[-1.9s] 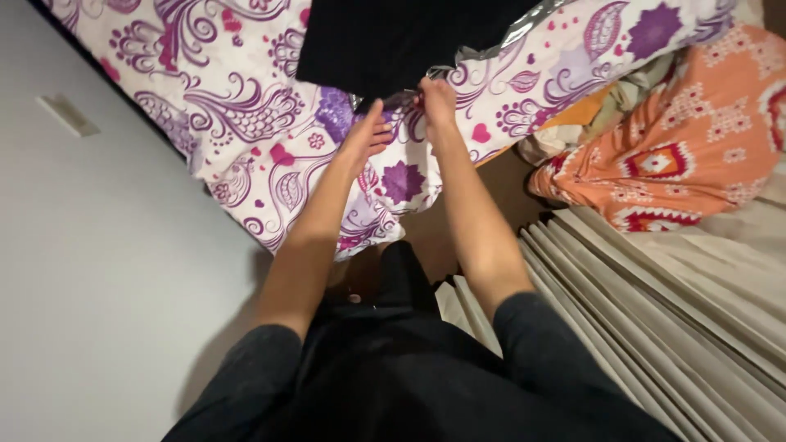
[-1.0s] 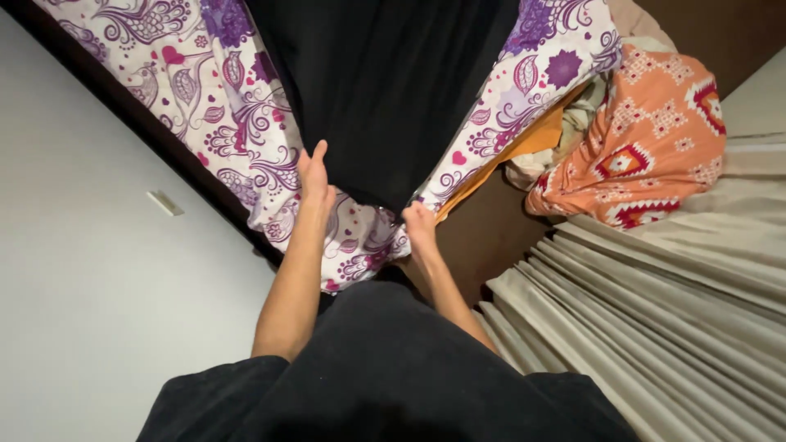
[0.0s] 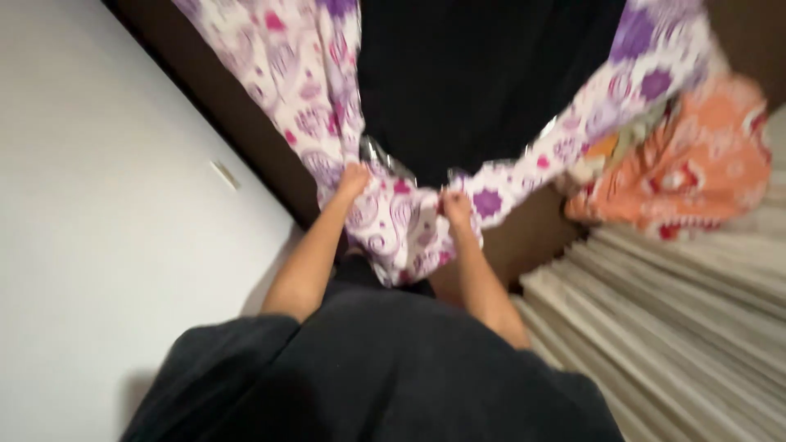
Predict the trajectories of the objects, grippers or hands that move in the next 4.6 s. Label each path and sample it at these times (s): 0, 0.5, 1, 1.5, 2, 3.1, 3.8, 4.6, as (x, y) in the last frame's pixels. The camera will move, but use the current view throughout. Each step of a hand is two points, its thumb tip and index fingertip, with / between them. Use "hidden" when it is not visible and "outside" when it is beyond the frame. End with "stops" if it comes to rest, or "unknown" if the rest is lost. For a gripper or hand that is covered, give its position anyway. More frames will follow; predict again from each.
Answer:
black blanket with silver trim: (479, 61) outside outside outside outside outside outside outside
left hand: (368, 171)/(369, 177) (315, 135)/(315, 129) outside outside outside outside (378, 66)/(385, 63) (426, 163)/(430, 160)
right hand: (441, 189)/(441, 194) (390, 133)/(391, 135) outside outside outside outside (402, 115)/(407, 114) (435, 169)/(438, 165)

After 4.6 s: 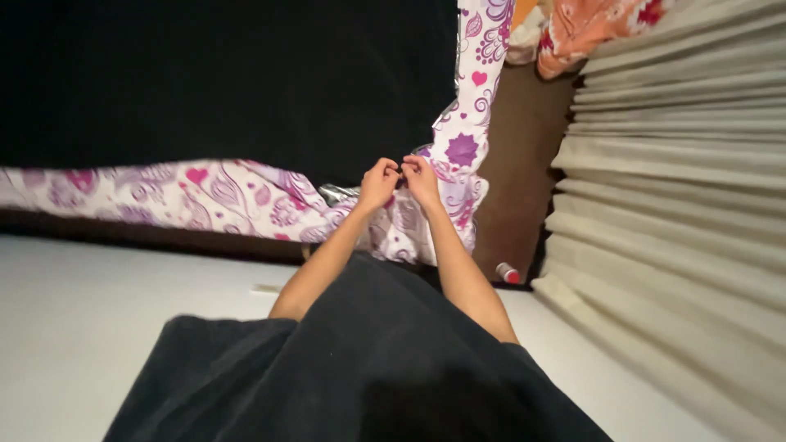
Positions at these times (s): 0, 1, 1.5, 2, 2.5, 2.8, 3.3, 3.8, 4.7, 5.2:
black blanket with silver trim: (227, 68) (397, 98) (392, 95) (410, 86) (395, 53) (382, 66) (402, 80) (359, 92) (359, 92) (363, 83)
left hand: (394, 173)/(394, 168) (409, 175)/(406, 168) (455, 180)/(450, 180) (396, 172)/(388, 187) (385, 180)/(383, 176) (372, 196)/(369, 193) (372, 213)/(359, 217) (500, 176)/(489, 165) (557, 22)/(550, 17) outside
right hand: (405, 168)/(405, 162) (427, 170)/(416, 156) (450, 165)/(463, 166) (452, 179)/(453, 162) (418, 200)/(415, 194) (429, 211)/(426, 206) (420, 202)/(409, 194) (527, 147)/(524, 140) (589, 6)/(585, 1) outside

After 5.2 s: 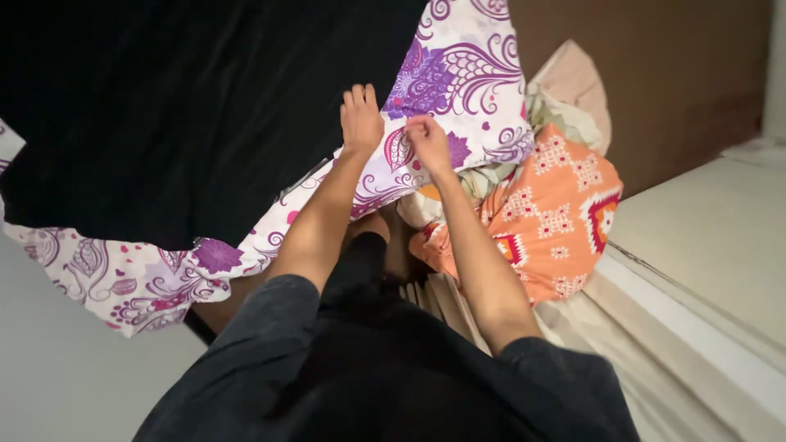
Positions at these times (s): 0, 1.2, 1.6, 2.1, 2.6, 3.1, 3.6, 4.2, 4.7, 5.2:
black blanket with silver trim: (184, 86) (232, 63) (225, 12) outside outside outside outside outside outside outside
left hand: (374, 112)/(370, 91) (455, 180)/(457, 175) (517, 180)/(525, 160) (650, 212)/(667, 186) (737, 146)/(751, 113) outside outside outside outside outside
right hand: (412, 133)/(408, 125) (501, 125)/(499, 122) (572, 170)/(571, 153) (698, 235)/(706, 210) outside outside outside unknown

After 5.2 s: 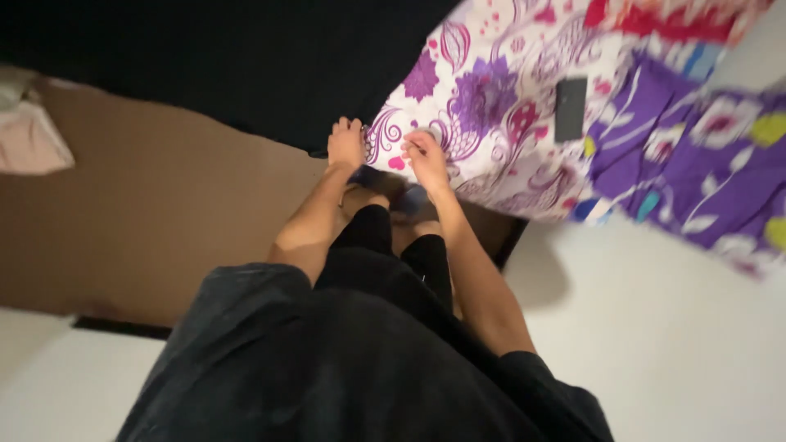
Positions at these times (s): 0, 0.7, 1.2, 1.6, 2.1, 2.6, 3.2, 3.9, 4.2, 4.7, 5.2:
black blanket with silver trim: (227, 49) outside outside outside stops
left hand: (362, 131)/(358, 127) (449, 188)/(442, 174) (455, 204)/(446, 187) (457, 207)/(448, 192) (343, 239)/(331, 229) (125, 290)/(118, 281) outside outside unknown
right hand: (407, 143)/(404, 137) (439, 143)/(447, 112) (464, 161)/(456, 143) (481, 165)/(473, 157) (355, 207)/(345, 205) (127, 235)/(120, 232) outside outside outside outside unknown

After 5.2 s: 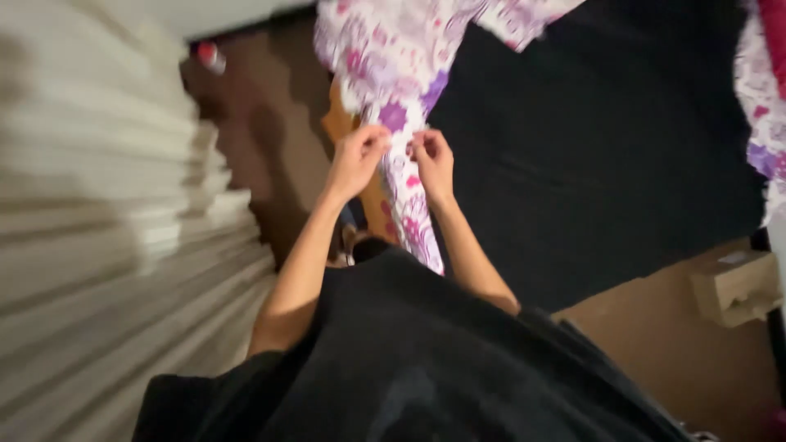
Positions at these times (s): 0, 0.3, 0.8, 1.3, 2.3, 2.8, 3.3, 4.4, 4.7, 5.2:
black blanket with silver trim: (596, 141) (596, 141) (506, 216) (494, 210) (534, 187) stops
left hand: (384, 142)/(387, 135) (409, 102)/(415, 100) (421, 129)/(417, 127) (443, 105)/(433, 104) (406, 29)/(408, 35) outside (444, 0)/(443, 9) (493, 28)/(488, 27) outside outside
right hand: (415, 142)/(414, 140) (439, 125)/(439, 121) (414, 149)/(434, 142) (418, 141)/(421, 140) (409, 55)/(415, 57) outside (441, 4)/(444, 10) (469, 36)/(473, 42) outside/(528, 6) outside

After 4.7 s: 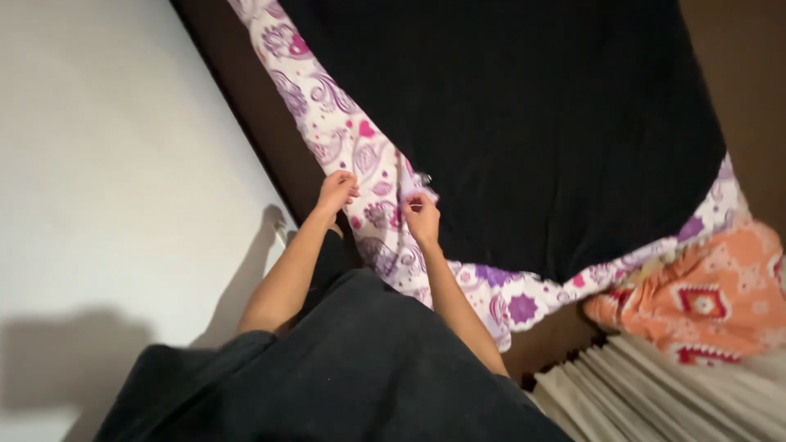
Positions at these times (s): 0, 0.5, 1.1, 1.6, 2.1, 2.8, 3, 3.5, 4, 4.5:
black blanket with silver trim: (522, 104) (522, 104) (522, 104) (522, 104) (522, 104) (449, 21) (446, 10) outside outside outside
left hand: (354, 177)/(356, 177) (285, 5)/(287, 6) outside outside outside outside outside outside (308, 12)/(306, 19) outside
right hand: (405, 202)/(408, 198) (330, 55)/(333, 53) outside outside outside outside outside outside (285, 21)/outside outside

